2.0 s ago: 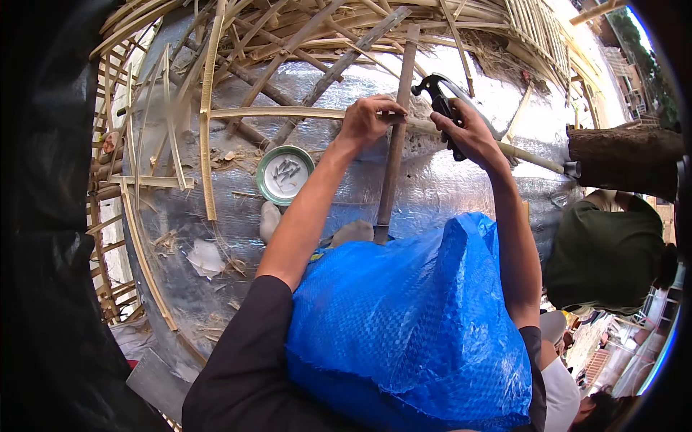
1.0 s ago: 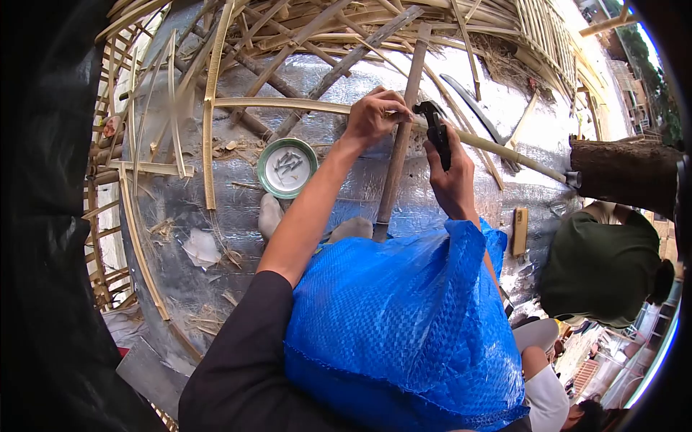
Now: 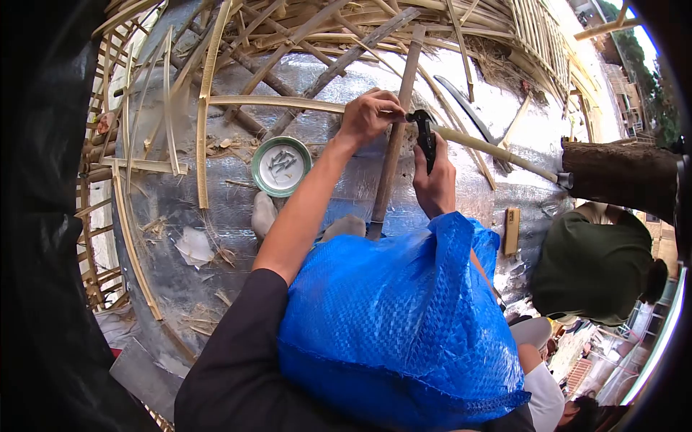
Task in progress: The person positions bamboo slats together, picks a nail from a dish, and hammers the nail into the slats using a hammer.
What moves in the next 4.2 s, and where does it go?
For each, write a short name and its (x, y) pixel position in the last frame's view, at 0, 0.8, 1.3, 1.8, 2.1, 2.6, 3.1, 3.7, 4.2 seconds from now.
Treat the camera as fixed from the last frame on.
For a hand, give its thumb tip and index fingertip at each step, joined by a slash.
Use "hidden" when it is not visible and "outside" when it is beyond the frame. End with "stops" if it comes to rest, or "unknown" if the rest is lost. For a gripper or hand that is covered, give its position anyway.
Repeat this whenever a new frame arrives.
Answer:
black claw hammer: (425, 133) (440, 128) (432, 128) (440, 129) (422, 135) (461, 133) (436, 129) (437, 130) (447, 125)
left hand: (405, 121)/(403, 114) (404, 120)/(403, 113) (404, 120)/(404, 114) (405, 119)/(403, 113) (403, 119)/(402, 112) (405, 122)/(402, 114) (405, 122)/(409, 111) (403, 130)/(411, 106) (404, 138)/(411, 94)
right hand: (419, 150)/(431, 130) (427, 147)/(443, 132) (421, 147)/(431, 139) (430, 144)/(438, 141) (417, 152)/(425, 142) (437, 147)/(449, 139) (426, 143)/(432, 142) stops

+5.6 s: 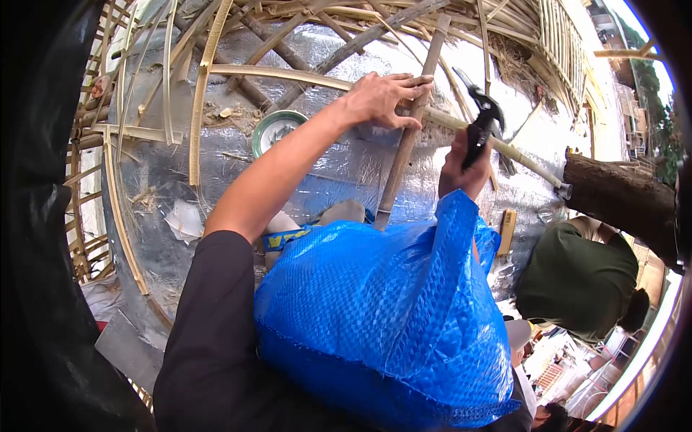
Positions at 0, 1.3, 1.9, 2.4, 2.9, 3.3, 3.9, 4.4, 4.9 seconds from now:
black claw hammer: (481, 126) (446, 124) (486, 129) (458, 121) (448, 125) (495, 163) (447, 129) (449, 126) (453, 124)
left hand: (418, 127)/(432, 85) (410, 149)/(435, 88) (410, 146)/(434, 85) (410, 146)/(429, 87) (410, 149)/(431, 91) (409, 143)/(430, 85) (412, 153)/(430, 95) stops
right hand: (458, 132)/(465, 133) (438, 137)/(444, 140) (463, 131)/(459, 140) (447, 136)/(447, 146) (439, 141)/(446, 143) (455, 140)/(456, 142) (441, 145)/(445, 150) (440, 139)/(447, 145) (444, 139)/(448, 148)

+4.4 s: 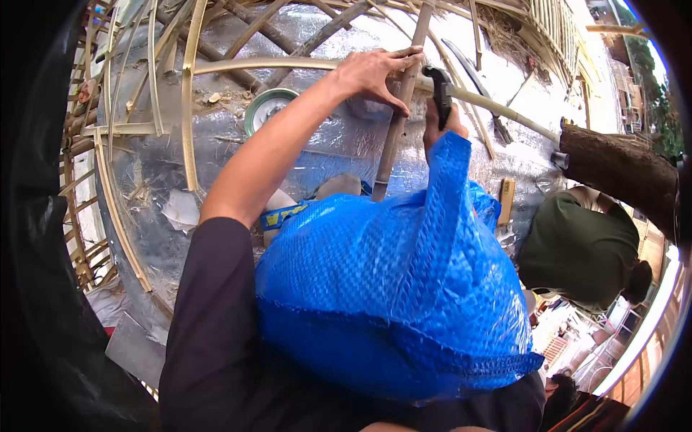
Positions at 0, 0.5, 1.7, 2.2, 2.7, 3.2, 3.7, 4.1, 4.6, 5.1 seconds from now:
black claw hammer: (441, 92) (445, 90) (418, 108) (436, 101) (432, 94) (523, 115) (444, 99) (445, 103) (434, 107) (472, 99)
left hand: (406, 125)/(421, 64) (403, 122)/(421, 63) (400, 118)/(421, 57) (400, 120)/(419, 57) (402, 119)/(417, 58) (401, 121)/(417, 57) (402, 119)/(417, 57) (404, 118)/(415, 60) (408, 113)/(418, 46) (407, 114)/(416, 47)
right hand: (433, 105)/(440, 111) (437, 105)/(442, 114) (420, 121)/(429, 103) (425, 114)/(434, 106) (434, 109)/(441, 98) (476, 102)/(472, 102) (447, 95)/(435, 113) (463, 104)/(432, 111) (446, 105)/(425, 120) (464, 100)/(443, 116)

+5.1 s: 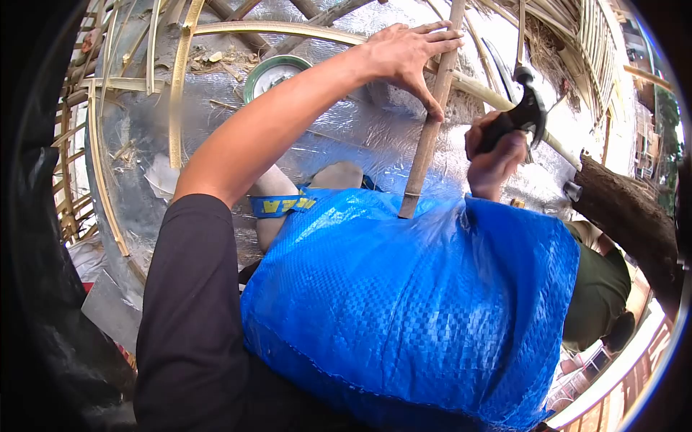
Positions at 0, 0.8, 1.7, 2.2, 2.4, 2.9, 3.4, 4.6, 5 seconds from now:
black claw hammer: (517, 117) (455, 102) (540, 126) (516, 117) (485, 100) (509, 100) (451, 109) (477, 90) (520, 108)
right hand: (510, 116)/(477, 125) (471, 111)/(440, 127) (519, 111)/(484, 125) (516, 126)/(471, 111) (485, 111)/(460, 124) (505, 111)/(484, 101) (451, 128)/(471, 121) (498, 97)/(472, 126) (515, 120)/(481, 125)

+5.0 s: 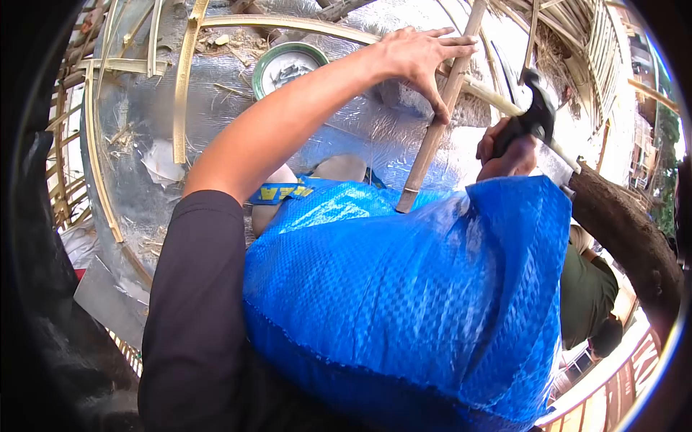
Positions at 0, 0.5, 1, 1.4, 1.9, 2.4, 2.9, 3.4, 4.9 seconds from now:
black claw hammer: (529, 119) (543, 147) (515, 125) (529, 116) (543, 133) (522, 134) (474, 97) (467, 102) (461, 112)
left hand: (438, 112)/(472, 45) (440, 122)/(468, 48) (437, 122)/(466, 53) (436, 119)/(469, 50) (437, 121)/(471, 50) (439, 122)/(463, 54) (438, 119)/(471, 49) (437, 117)/(471, 50) (433, 127)/(472, 51)
right hand: (523, 130)/(489, 130) (530, 134)/(491, 140) (509, 120)/(480, 135) (511, 110)/(479, 131) (520, 119)/(485, 124) (491, 106)/(470, 112) (486, 126)/(486, 137) (460, 117)/(482, 122) (458, 122)/(483, 120)

